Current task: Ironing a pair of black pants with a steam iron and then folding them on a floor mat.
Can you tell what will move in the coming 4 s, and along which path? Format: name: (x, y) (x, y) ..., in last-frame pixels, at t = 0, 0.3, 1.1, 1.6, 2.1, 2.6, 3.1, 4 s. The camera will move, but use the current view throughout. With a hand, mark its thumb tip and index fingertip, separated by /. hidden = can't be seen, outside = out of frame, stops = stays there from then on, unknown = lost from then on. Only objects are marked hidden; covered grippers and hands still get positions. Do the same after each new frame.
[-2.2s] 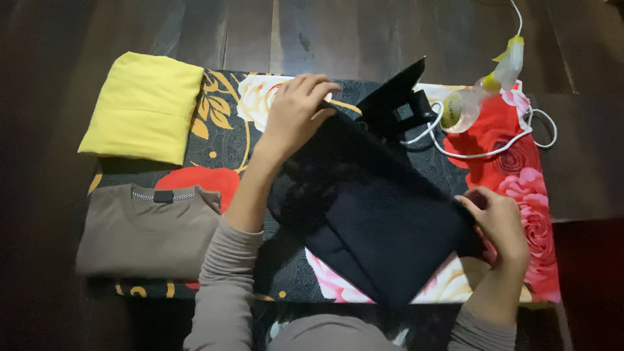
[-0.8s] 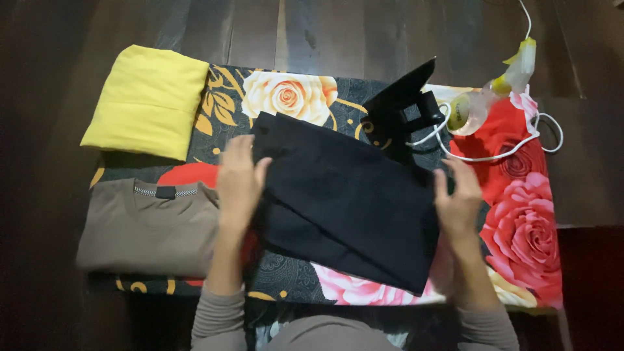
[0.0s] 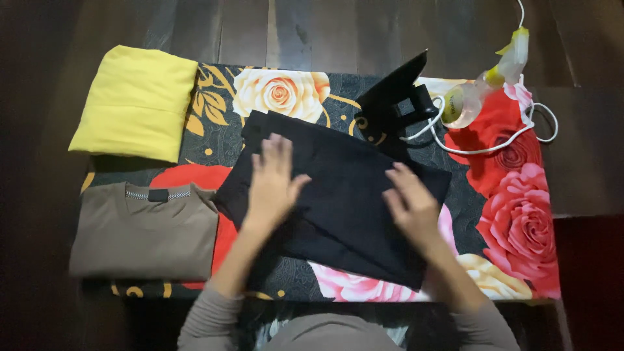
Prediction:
black pants: (336, 198) (338, 194) (326, 190) (331, 186) (293, 181) (269, 180) (267, 179) (274, 181)
left hand: (309, 177)/(284, 140) (258, 135)/(235, 122) (239, 156)/(220, 146) (245, 156)/(239, 145) (196, 161)/(184, 151) (170, 162)/(155, 138) (170, 171)/(155, 145) (202, 153)/(178, 150)
right hand: (386, 193)/(394, 170) (452, 181)/(470, 181) (433, 159)/(443, 157) (422, 171)/(423, 166) (388, 163)/(391, 158) (372, 161)/(375, 153) (367, 161)/(374, 151) (315, 213)/(317, 173)

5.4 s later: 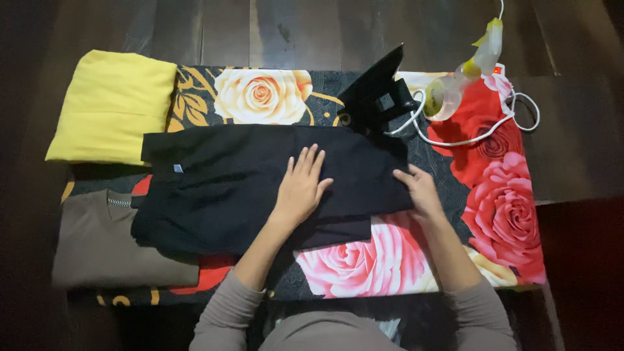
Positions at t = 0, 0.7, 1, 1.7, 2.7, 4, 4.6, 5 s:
black pants: (271, 185) (328, 186) (337, 186) (309, 192) (303, 191) (254, 191) (243, 189) (234, 193)
left hand: (330, 181)/(320, 153) (198, 178)/(172, 160) (161, 165)/(143, 169) (122, 163)/(94, 156) (98, 192)/(75, 190) (338, 180)/(339, 168) (289, 181)/(290, 159) (242, 184)/(236, 161)
right hand: (396, 173)/(392, 168) (514, 182)/(511, 175) (533, 182)/(535, 184) (519, 174)/(523, 173) (511, 178)/(513, 177) (351, 184)/(354, 164) (346, 196)/(358, 162) (337, 199)/(350, 164)

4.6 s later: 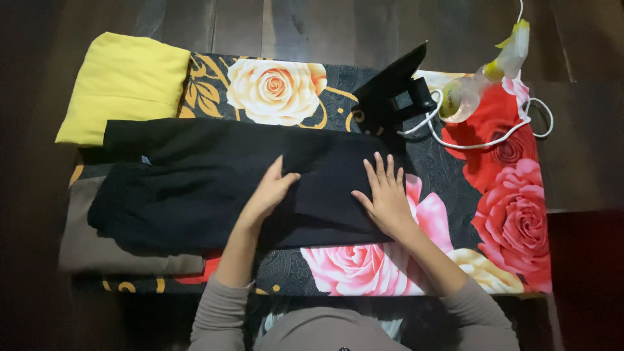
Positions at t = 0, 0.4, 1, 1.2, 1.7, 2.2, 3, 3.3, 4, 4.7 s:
black pants: (252, 182) (242, 185) (231, 183) (231, 183) (226, 184) (218, 183) (222, 183) stops
left hand: (298, 176)/(299, 154) (251, 177)/(245, 153) (183, 174)/(173, 148) (174, 178)/(165, 152) (142, 177)/(128, 150) (263, 169)/(251, 133) (221, 163)/(201, 141) (189, 156)/(161, 139) (227, 161)/(212, 136) (143, 175)/(110, 172)
right hand: (354, 194)/(368, 160) (345, 196)/(360, 162) (326, 201)/(338, 164) (323, 202)/(334, 165) (317, 202)/(327, 165) (289, 191)/(301, 150) (301, 182)/(319, 148) (309, 178)/(330, 145) (315, 165)/(338, 134) (327, 176)/(350, 175)

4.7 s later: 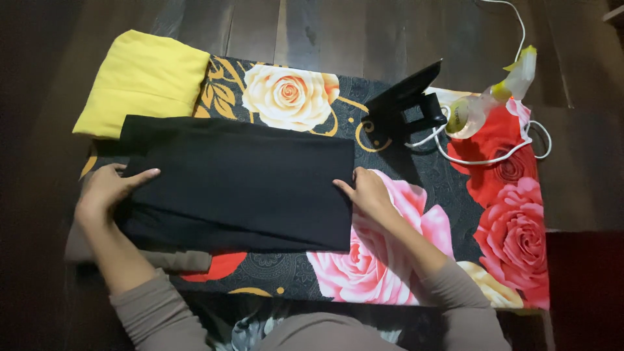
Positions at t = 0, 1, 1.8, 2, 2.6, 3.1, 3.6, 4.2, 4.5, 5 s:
black pants: (234, 184) (297, 184) (333, 188) (330, 188) (327, 190) (327, 190) (328, 189) (327, 190) (328, 191) (334, 194)
left hand: (154, 172)/(121, 167) (220, 164)/(192, 144) (327, 174)/(322, 141) (344, 185)/(343, 157) (301, 162)/(290, 136) (311, 155)/(301, 130) (347, 210)/(342, 179) (299, 199)/(282, 172) (376, 217)/(369, 184) (379, 212)/(371, 184)
right hand: (336, 183)/(358, 184) (396, 180)/(394, 172) (382, 179)/(405, 149) (348, 187)/(358, 160) (390, 173)/(416, 154) (362, 174)/(378, 149) (352, 206)/(369, 174) (425, 201)/(435, 187) (432, 201)/(435, 193) (432, 196)/(435, 187)

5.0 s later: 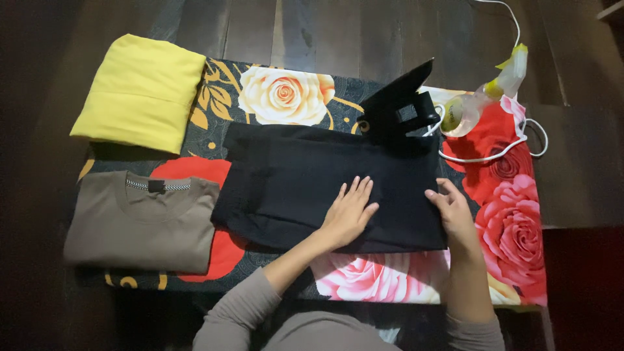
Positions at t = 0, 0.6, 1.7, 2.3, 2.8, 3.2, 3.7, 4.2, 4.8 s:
black pants: (331, 191) (299, 190) (297, 185) (297, 185) (291, 184) (290, 184) (294, 184) stops
left hand: (376, 208)/(368, 181) (334, 181)/(365, 189) (314, 173)/(336, 174) (353, 168)/(358, 144) (371, 142)/(358, 132) (367, 135)/(360, 131) (365, 129)/(358, 130) (378, 163)/(381, 146) (352, 145)/(345, 115)
right hand: (430, 193)/(432, 183) (365, 198)/(362, 180) (322, 191)/(337, 160) (314, 201)/(323, 168) (304, 252)/(311, 205) (338, 256)/(326, 221) (338, 255)/(330, 229) (336, 223)/(338, 194) (335, 247)/(328, 209)

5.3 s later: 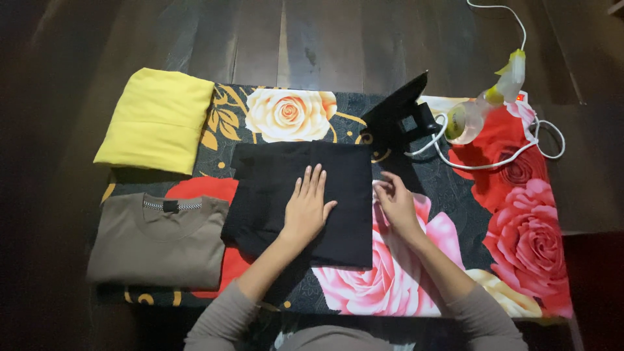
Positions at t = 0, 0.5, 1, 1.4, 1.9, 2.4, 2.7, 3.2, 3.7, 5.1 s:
black pants: (302, 202) (300, 201) (349, 205) (314, 194) (308, 187) (298, 191) stops
left hand: (336, 203)/(324, 171) (336, 200)/(320, 171) (371, 195)/(364, 172) (332, 185)/(345, 169) (284, 195)/(312, 183) (268, 223)/(259, 191) (260, 220)/(245, 200) (257, 220)/(245, 222) (250, 225)/(245, 235) (311, 269)/(322, 259)
right hand: (378, 186)/(382, 172) (356, 202)/(358, 188) (402, 200)/(402, 187) (340, 206)/(333, 176) (314, 178)/(316, 147) (290, 193)/(286, 159) (321, 138)/(319, 132) (315, 123)/(324, 122) (273, 122)/(284, 120) (336, 137)/(338, 137)

